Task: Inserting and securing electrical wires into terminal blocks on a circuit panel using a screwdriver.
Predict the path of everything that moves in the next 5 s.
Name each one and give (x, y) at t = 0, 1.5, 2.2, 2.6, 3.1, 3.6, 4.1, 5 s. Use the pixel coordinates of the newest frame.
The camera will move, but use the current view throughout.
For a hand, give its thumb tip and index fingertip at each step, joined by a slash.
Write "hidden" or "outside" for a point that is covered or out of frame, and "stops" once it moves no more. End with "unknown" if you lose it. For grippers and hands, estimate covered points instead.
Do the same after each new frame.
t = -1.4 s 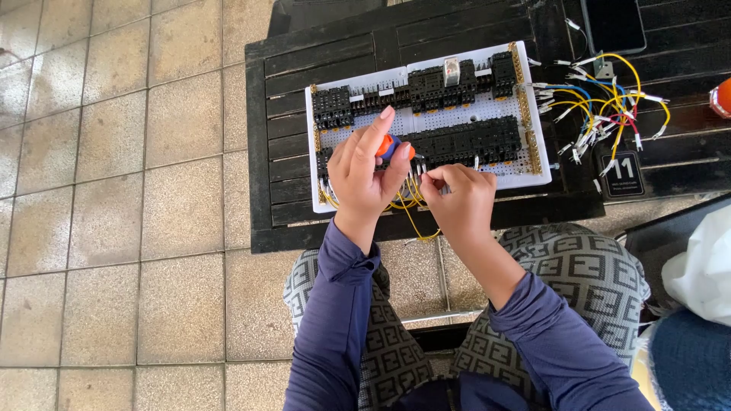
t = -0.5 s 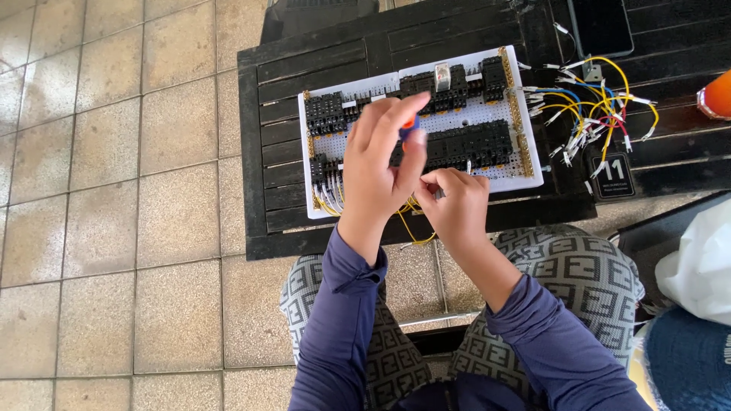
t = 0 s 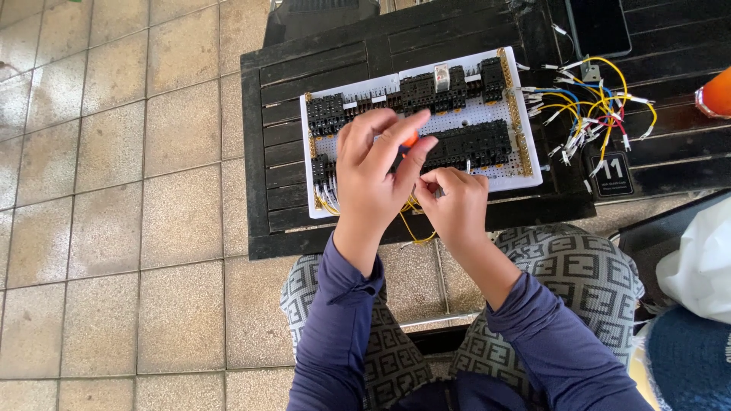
yellow wire with white ends: (420, 240) (421, 240) (430, 240) (451, 203) (457, 203) (459, 212) (455, 209) (445, 203)
left hand: (427, 140)/(421, 110) (405, 141)/(413, 96) (415, 139)/(415, 98) (415, 139)/(412, 95) (413, 136)/(409, 89) stops
right hand: (424, 179)/(425, 185) (423, 180)/(423, 185) (431, 195)/(434, 192) (452, 186)/(448, 187) (479, 204)/(468, 200) (495, 224)/(483, 221) (489, 193)/(477, 187) (460, 222)/(455, 221)

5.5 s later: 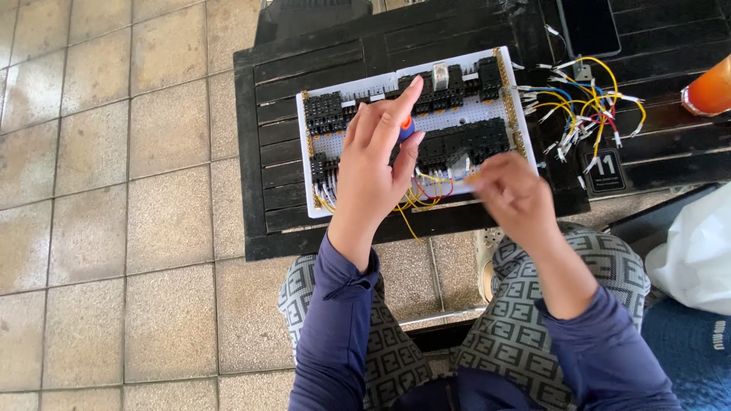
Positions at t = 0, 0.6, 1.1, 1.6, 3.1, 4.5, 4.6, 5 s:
orange and blue screwdriver: (407, 128) (406, 131) (415, 133) (414, 133) hidden (481, 140) (478, 138) (449, 131)
yellow wire with white ends: (448, 180) (453, 189) (446, 211) (442, 213) (454, 207) stops
left hand: (419, 130)/(416, 83) (418, 138)/(415, 90) (426, 138)/(430, 92) (427, 137)/(429, 91) (477, 155)/(517, 115) (490, 147)/(503, 100) (483, 148)/(501, 96) (449, 134)/(433, 84)
right hand: (474, 186)/(473, 185) (480, 159)/(475, 155) (461, 186)/(459, 192) (457, 187)/(455, 190) (455, 190)/(463, 180) (511, 171)/(523, 153) (582, 131)/(588, 117) (549, 116)/(548, 107)

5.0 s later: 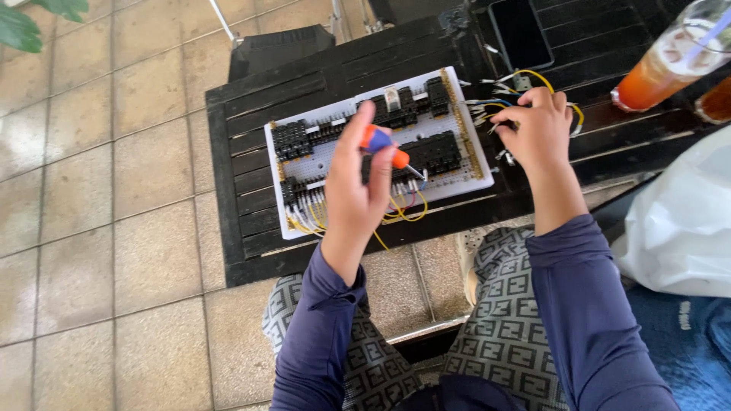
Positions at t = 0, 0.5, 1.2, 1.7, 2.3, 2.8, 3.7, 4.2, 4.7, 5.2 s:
orange and blue screwdriver: (386, 148) (352, 153) (358, 153) (364, 153) (367, 154) (364, 154) (371, 135) (363, 145) (367, 148) (368, 152)
yellow wire with white ends: hidden (543, 86) (442, 171) (440, 181) stops
left hand: (386, 151)/(367, 108) (358, 158)/(346, 125) (371, 158)/(362, 127) (376, 157)/(370, 127) (380, 156)/(373, 127) (376, 157)/(369, 128) (374, 140)/(375, 101) (376, 146)/(370, 119) (362, 148)/(371, 115) (382, 153)/(377, 129)
right hand: (498, 126)/(495, 118) (571, 69)/(571, 70) (405, 187)/(399, 183) (398, 193)/(396, 196) (394, 193)/(393, 198) stops

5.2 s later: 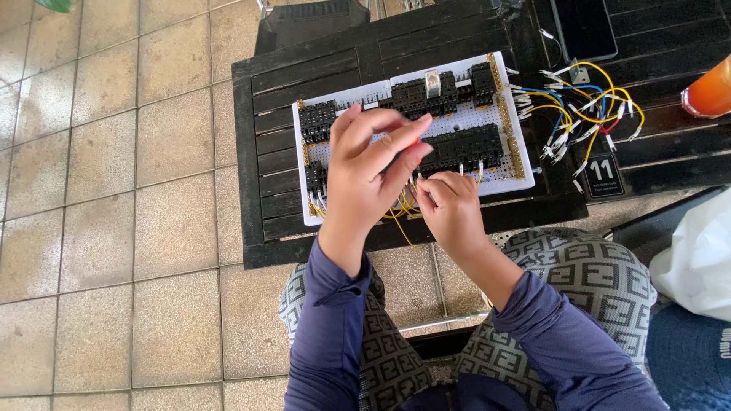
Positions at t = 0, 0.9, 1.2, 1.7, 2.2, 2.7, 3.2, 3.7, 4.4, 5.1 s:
orange and blue screwdriver: (413, 144) (408, 147) (408, 139) (411, 135) (420, 138) (448, 151) (449, 150) (451, 153) (449, 148) (454, 141)
yellow wire with white ends: (479, 180) (459, 198) (446, 211) (439, 212) (440, 213) (442, 213) stops
left hand: (428, 146)/(428, 119) (409, 143)/(417, 123) (423, 145)/(421, 115) (425, 141)/(426, 114) (430, 144)/(433, 119) (454, 155)/(462, 131) (457, 154)/(466, 133) (458, 157)/(468, 135) (459, 154)/(464, 127) (471, 145)/(470, 117)
right hand: (421, 183)/(421, 187) (482, 169)/(490, 176) (463, 195)/(467, 195) (454, 188)/(455, 198) (455, 187)/(459, 201) (456, 187)/(461, 199) (456, 185)/(461, 196) (458, 179)/(461, 194) stops

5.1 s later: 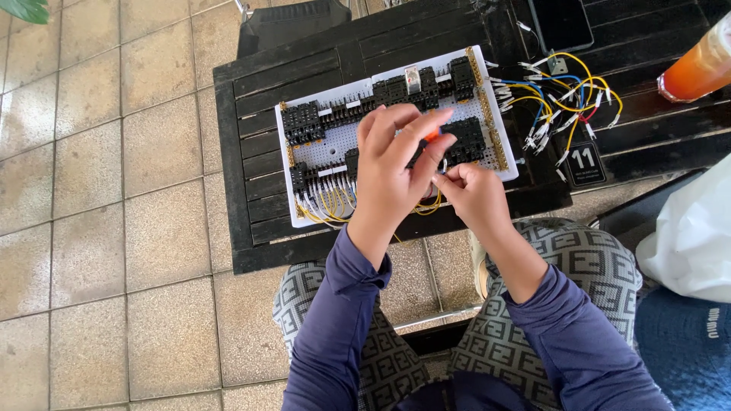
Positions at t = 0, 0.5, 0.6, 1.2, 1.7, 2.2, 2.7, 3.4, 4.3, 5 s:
orange and blue screwdriver: (432, 135) (438, 137) (437, 138) (440, 135) (430, 132) (427, 129) (386, 126) (378, 124) (391, 135) (389, 128)
yellow wire with white ends: hidden hidden hidden hidden (530, 100) (527, 105) (481, 139) (416, 187) (413, 197) (409, 193)
left hand: (449, 138)/(445, 110) (430, 139)/(450, 102) (456, 144)/(455, 109) (449, 139)/(460, 108) (444, 142)/(439, 114) (442, 140)/(433, 104) (400, 131)/(382, 90) (397, 130)/(378, 91) (403, 137)/(401, 96) (401, 131)/(391, 92)
right hand: (442, 176)/(444, 183) (439, 187)/(439, 188) (442, 188)/(440, 187) (517, 140)/(512, 139) (551, 122)/(550, 113) (533, 118)/(538, 108) (511, 117)/(499, 114) (414, 179)/(412, 185) stops

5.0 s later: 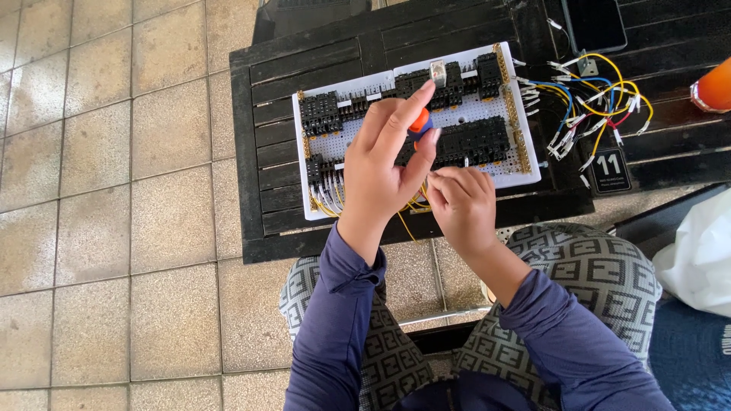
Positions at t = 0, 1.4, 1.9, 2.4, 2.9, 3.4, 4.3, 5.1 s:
orange and blue screwdriver: (420, 124) (430, 135) (422, 132) (422, 128) (452, 132) (457, 136) (460, 139) (470, 114)
yellow wire with white ends: (427, 192) (428, 191) (437, 192) (464, 187) (466, 180) (455, 199) stops
left hand: (432, 128)/(428, 86) (444, 134)/(445, 103) (434, 136)/(447, 90) (442, 133)/(438, 82) (467, 136)/(463, 93) (472, 139)/(474, 98) (478, 142)/(480, 101) (466, 118)/(475, 77)
right hand: (435, 174)/(433, 182) (437, 175)/(436, 187) (444, 193)/(439, 194) (491, 185)/(490, 180) (484, 166)/(486, 154) (468, 175)/(469, 173) (464, 167)/(474, 165) (461, 169)/(475, 164)

